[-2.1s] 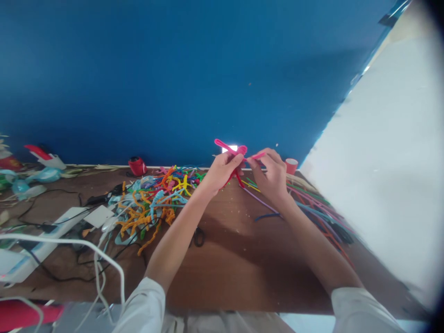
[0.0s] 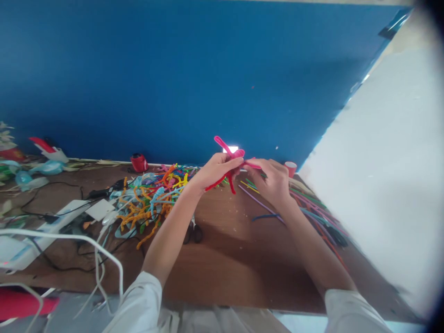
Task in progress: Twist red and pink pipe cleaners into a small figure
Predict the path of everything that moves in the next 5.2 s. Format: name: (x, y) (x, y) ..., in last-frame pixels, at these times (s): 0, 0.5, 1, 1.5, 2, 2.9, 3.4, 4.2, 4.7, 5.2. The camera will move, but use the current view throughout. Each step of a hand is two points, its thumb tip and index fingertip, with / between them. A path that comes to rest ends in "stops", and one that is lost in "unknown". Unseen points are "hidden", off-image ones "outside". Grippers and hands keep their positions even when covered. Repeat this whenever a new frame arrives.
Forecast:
pink and red pipe cleaner figure: (236, 157) (239, 157) (239, 155) (243, 161) (232, 153) (242, 160) (248, 160) (230, 150) (239, 156) (239, 155)
left hand: (247, 157)/(239, 173) (248, 162)/(242, 170) (243, 160)/(239, 166) (247, 167)/(247, 174) (244, 154)/(236, 163) (254, 164)/(245, 172) (252, 162)/(248, 166) (243, 150)/(236, 160) (252, 161)/(242, 167) (252, 161)/(245, 165)
right hand: (247, 168)/(244, 166) (245, 167)/(248, 176) (247, 161)/(245, 172) (249, 164)/(251, 178) (252, 158)/(256, 151) (247, 168)/(253, 177) (255, 158)/(253, 174) (248, 167)/(250, 158) (250, 166)/(251, 173) (255, 157)/(253, 172)

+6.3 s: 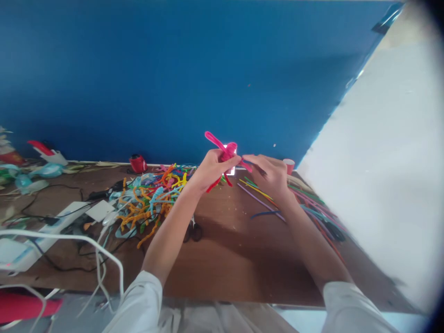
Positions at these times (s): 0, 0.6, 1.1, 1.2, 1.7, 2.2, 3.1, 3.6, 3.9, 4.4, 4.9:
left hand: (245, 157)/(236, 167) (245, 158)/(236, 164) (243, 154)/(239, 165) (242, 154)/(238, 165) (245, 157)/(237, 168) (247, 159)/(241, 169) (249, 158)/(248, 164) (249, 158)/(247, 165) (244, 155)/(243, 162) (247, 159)/(235, 170) (248, 159)/(243, 167)
right hand: (250, 165)/(241, 161) (244, 160)/(251, 169) (248, 159)/(248, 160) (249, 161)/(245, 154) (250, 165)/(243, 158) (250, 166)/(244, 164) (254, 162)/(257, 174) (252, 160)/(255, 171) (257, 161)/(250, 157) (254, 164)/(243, 160) (249, 168)/(244, 165)

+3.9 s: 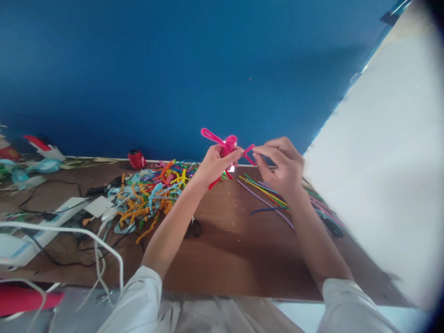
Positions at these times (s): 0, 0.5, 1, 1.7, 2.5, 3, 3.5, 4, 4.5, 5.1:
pink and red pipe cleaner figure: (228, 147) (230, 149) (230, 150) (244, 156) (232, 150) (231, 152) (234, 153) (241, 158) (227, 150) (225, 150)
left hand: (245, 151)/(243, 158) (247, 155)/(235, 166) (248, 154)/(243, 163) (244, 156)/(244, 160) (250, 156)/(248, 160) (251, 159)/(246, 165) (245, 158)/(243, 164) (243, 157)/(245, 160) (251, 152)/(246, 161) (249, 150)/(241, 158)
right hand: (258, 157)/(251, 153) (255, 160)/(244, 156) (249, 164)/(245, 161) (249, 154)/(255, 167) (253, 153)/(254, 164) (250, 164)/(243, 159) (250, 161)/(251, 169) (248, 156)/(251, 167) (248, 157)/(247, 170) (243, 160)/(247, 160)

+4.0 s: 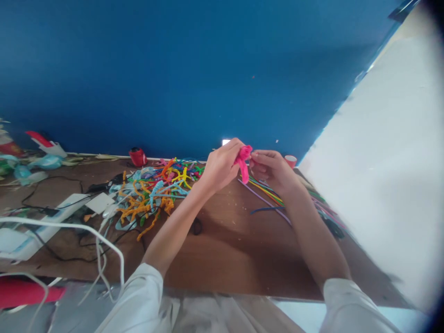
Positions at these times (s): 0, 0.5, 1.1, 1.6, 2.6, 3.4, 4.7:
pink and red pipe cleaner figure: (243, 156) (230, 148) (227, 148) (229, 149) (231, 149) (241, 157) (232, 151)
left hand: (245, 156)/(248, 159) (254, 151)/(249, 159) (252, 149)/(244, 157) (251, 153)/(243, 160) (250, 155)/(247, 161) (250, 161)/(245, 166) (253, 159)/(248, 166)

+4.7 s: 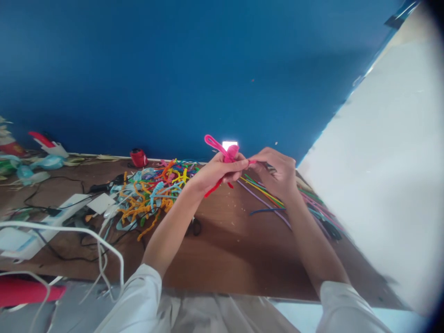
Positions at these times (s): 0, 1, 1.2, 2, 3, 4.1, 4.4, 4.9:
pink and red pipe cleaner figure: (230, 155) (225, 153) (219, 149) (236, 159) (220, 150) (228, 157) (231, 166) (233, 164)
left hand: (251, 163)/(246, 169) (241, 154)/(239, 161) (240, 153)/(235, 161) (242, 162)/(240, 168) (241, 155)/(233, 164) (243, 165)/(238, 171) (245, 174)/(240, 179) (246, 165)/(241, 173)
right hand: (251, 165)/(247, 166) (247, 161)/(245, 163) (243, 163)/(241, 156) (249, 158)/(249, 166) (246, 162)/(240, 159) (245, 167)/(242, 168) (245, 175)/(249, 179) (244, 166)/(252, 173)

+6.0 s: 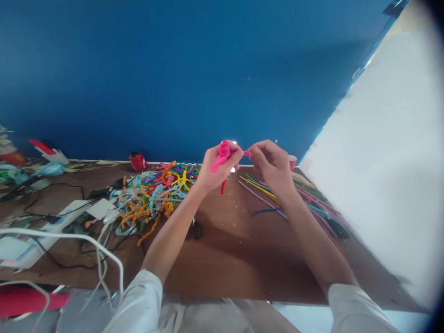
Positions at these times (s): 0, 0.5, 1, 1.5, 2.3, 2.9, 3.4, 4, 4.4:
pink and red pipe cleaner figure: (223, 154) (220, 151) (223, 152) (228, 158) (221, 152) (235, 163) (224, 153) (234, 160) (238, 159)
left hand: (246, 152)/(241, 160) (243, 155)/(236, 164) (244, 157)/(238, 163) (247, 158)/(241, 165) (242, 152)/(237, 161) (246, 159)/(242, 166) (244, 155)/(240, 162) (242, 162)/(241, 167) (250, 168)/(249, 157)
right hand: (253, 149)/(251, 155) (247, 161)/(241, 162) (248, 166)/(243, 166) (250, 163)/(248, 169) (245, 159)/(241, 157) (249, 151)/(254, 167) (248, 154)/(248, 161) (244, 153)/(249, 168) (246, 150)/(250, 163)

